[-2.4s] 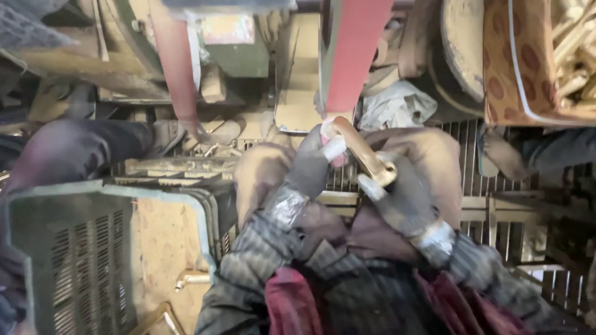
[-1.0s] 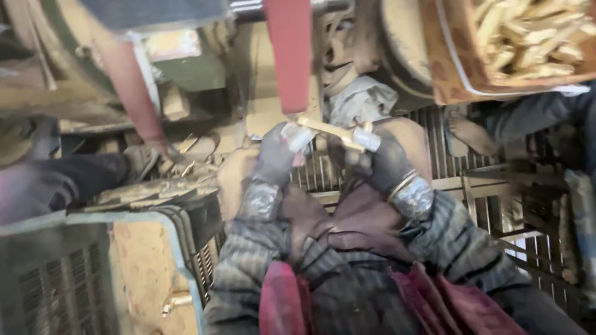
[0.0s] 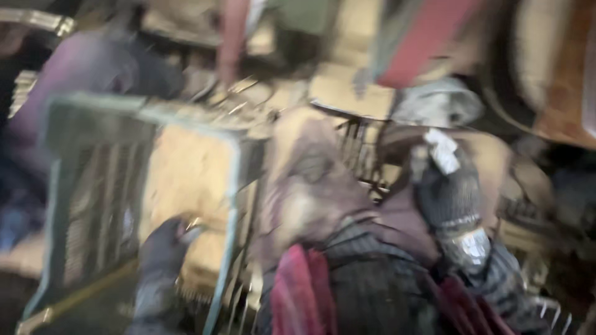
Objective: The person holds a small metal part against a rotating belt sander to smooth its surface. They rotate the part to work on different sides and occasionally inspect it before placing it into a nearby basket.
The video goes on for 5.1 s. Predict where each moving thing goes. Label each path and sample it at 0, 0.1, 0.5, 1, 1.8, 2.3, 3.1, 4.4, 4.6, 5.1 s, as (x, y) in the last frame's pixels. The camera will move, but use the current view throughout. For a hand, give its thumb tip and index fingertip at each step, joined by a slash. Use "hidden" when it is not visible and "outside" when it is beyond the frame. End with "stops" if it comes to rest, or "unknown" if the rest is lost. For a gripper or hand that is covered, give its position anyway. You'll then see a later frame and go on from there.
brass lever handle: (209, 224) (209, 224) (212, 246) (195, 245) (409, 229) (414, 129) (407, 105) (418, 98) (445, 98) (462, 162)
left hand: (198, 232)/(182, 231) (201, 232)/(189, 223) (201, 237)/(198, 230) (190, 226)/(179, 220) (363, 208)/(364, 171) (393, 116)/(397, 107) (390, 112)/(398, 104) (391, 103)/(403, 104) (402, 131)/(409, 126) (395, 187)/(406, 162)
right hand: (439, 151)/(428, 134) (407, 167)/(397, 151) (410, 168)/(402, 155) (419, 168)/(408, 156) (370, 209)/(357, 187) (406, 133)/(417, 105) (413, 105)/(423, 103) (417, 98)/(407, 103) (436, 120)/(424, 123) (422, 179)/(423, 160)

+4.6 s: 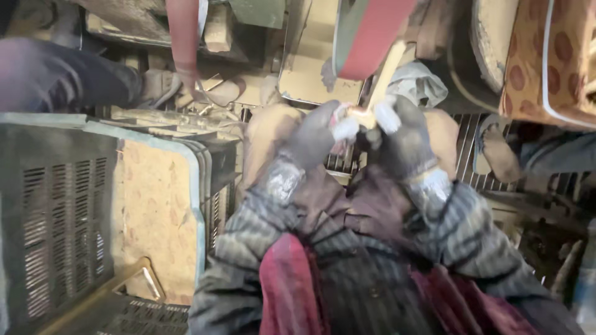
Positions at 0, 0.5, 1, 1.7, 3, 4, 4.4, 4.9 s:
brass lever handle: (383, 82) (402, 135) (364, 99) (382, 98) (332, 98) (362, 102) (336, 138) (337, 83)
left hand: (353, 121)/(360, 115) (354, 177)/(361, 151) (347, 108)/(357, 99) (348, 140)/(354, 130) (318, 105)/(312, 92) (316, 89)/(324, 91) (308, 145)/(306, 114) (298, 71)/(307, 65)
right hand: (382, 105)/(372, 110) (378, 165)/(378, 146) (374, 81)/(365, 82) (380, 121)/(371, 116) (335, 109)/(372, 67) (341, 111)/(374, 78) (366, 155)/(374, 123) (371, 82)/(364, 78)

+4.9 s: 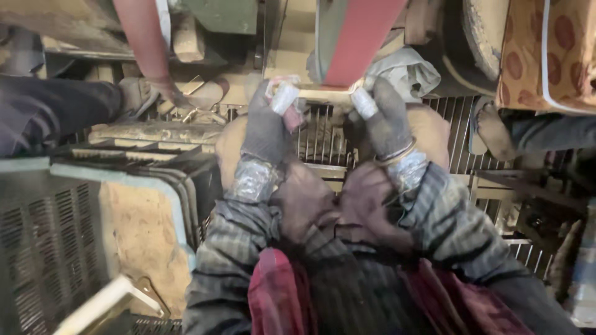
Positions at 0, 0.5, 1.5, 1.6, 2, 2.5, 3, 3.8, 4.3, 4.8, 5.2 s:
brass lever handle: (322, 95) (320, 103) (360, 110) (358, 114) (359, 109) (355, 98) (347, 97) (335, 95) (331, 101) (325, 107) (337, 129)
left hand: (281, 86)/(290, 78) (283, 96)/(290, 86) (342, 113)/(345, 106) (337, 109)/(339, 106) (337, 111)/(338, 108) (323, 101)/(332, 96) (321, 103)/(324, 99) (311, 105)/(311, 102) (309, 104)/(306, 102) (300, 105)/(299, 106) (308, 141)/(305, 112)
right hand: (357, 92)/(350, 88) (355, 99)/(348, 96) (395, 114)/(389, 113) (387, 112)/(381, 115) (394, 105)/(386, 108) (385, 91)/(379, 93) (382, 90)/(377, 92) (368, 93)/(367, 83) (369, 97)/(361, 88) (362, 102)/(350, 94) (368, 138)/(379, 113)

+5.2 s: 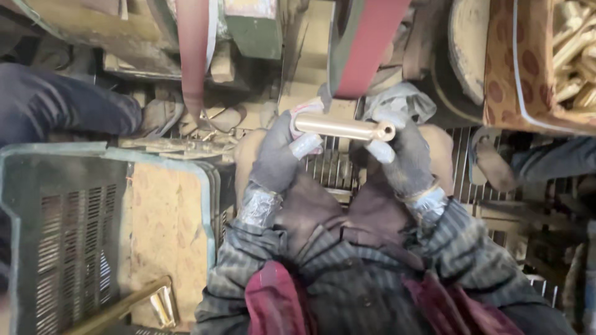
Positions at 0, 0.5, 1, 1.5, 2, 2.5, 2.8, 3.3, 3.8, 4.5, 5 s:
brass lever handle: (343, 128) (354, 154) (366, 110) (357, 112) (344, 107) (347, 108) (354, 110) (355, 112) (370, 147) (366, 127) (376, 115)
left hand: (315, 137)/(314, 112) (328, 149)/(331, 125) (342, 107)/(340, 98) (346, 109)/(344, 104) (328, 101)/(324, 95) (331, 110)/(326, 102) (335, 111)/(332, 102) (338, 112)/(336, 104) (344, 136)/(349, 117) (341, 129)/(346, 116) (342, 113)/(348, 113)
right hand: (371, 138)/(381, 115) (373, 171)/(378, 151) (354, 110)/(364, 112) (354, 127)/(372, 121) (341, 113)/(353, 94) (337, 107)/(348, 91) (351, 119)/(366, 107) (350, 117)/(365, 107) (373, 172)/(391, 148) (391, 142)/(394, 132) (408, 115)/(395, 123)

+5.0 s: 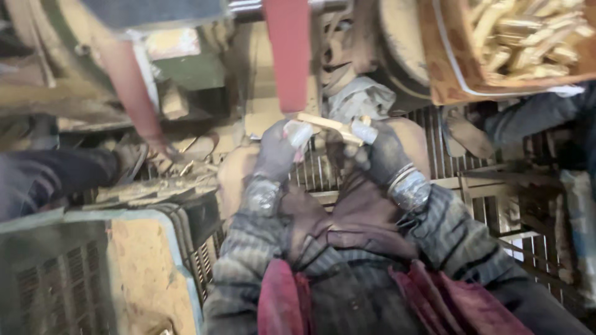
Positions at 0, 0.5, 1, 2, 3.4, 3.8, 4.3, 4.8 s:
brass lever handle: (332, 128) (574, 36) hidden hidden hidden hidden hidden hidden
brass lever handle: hidden hidden hidden (238, 305) (219, 311) (207, 307) (146, 331) (320, 203)
left hand: (300, 131)/(306, 130) (276, 195)/(278, 180) (205, 314)/(206, 304) (197, 283)/(204, 282) (236, 324)/(214, 326) (225, 309)/(207, 320) (165, 326)/outside (265, 244)/(245, 214)
right hand: (362, 122)/(352, 132) (589, 59)/(587, 51) (404, 122)/(429, 101) (336, 185)/(331, 173) (327, 198)/(324, 183) (323, 202)/(316, 188) (280, 249)/(265, 233) (307, 200)/(289, 202)

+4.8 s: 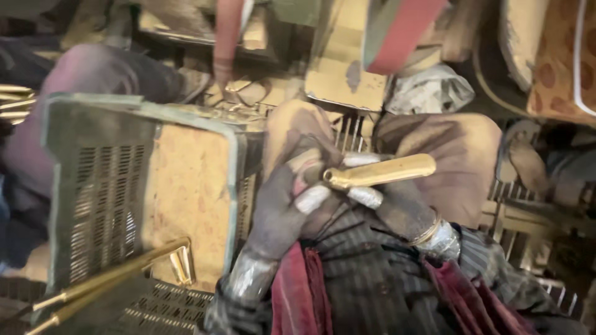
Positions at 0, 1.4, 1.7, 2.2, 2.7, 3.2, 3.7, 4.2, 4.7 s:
brass lever handle: (382, 172) (387, 86) (386, 88) (394, 85) (392, 159) (389, 125) (375, 87) (366, 97) (394, 114)
left hand: (326, 188)/(313, 155) (377, 94)/(382, 89) (371, 93)/(381, 90) (378, 92)/(387, 93) (356, 151)/(367, 124) (371, 144)/(360, 118) (343, 91)/(346, 77) (330, 91)/(339, 91) (350, 109)/(358, 100)
right hand: (368, 166)/(347, 164) (396, 79)/(397, 75) (395, 77)/(390, 79) (401, 81)/(392, 87) (401, 182)/(389, 156) (385, 137)/(434, 87) (373, 102)/(413, 61) (368, 112)/(405, 89) (427, 112)/(428, 98)

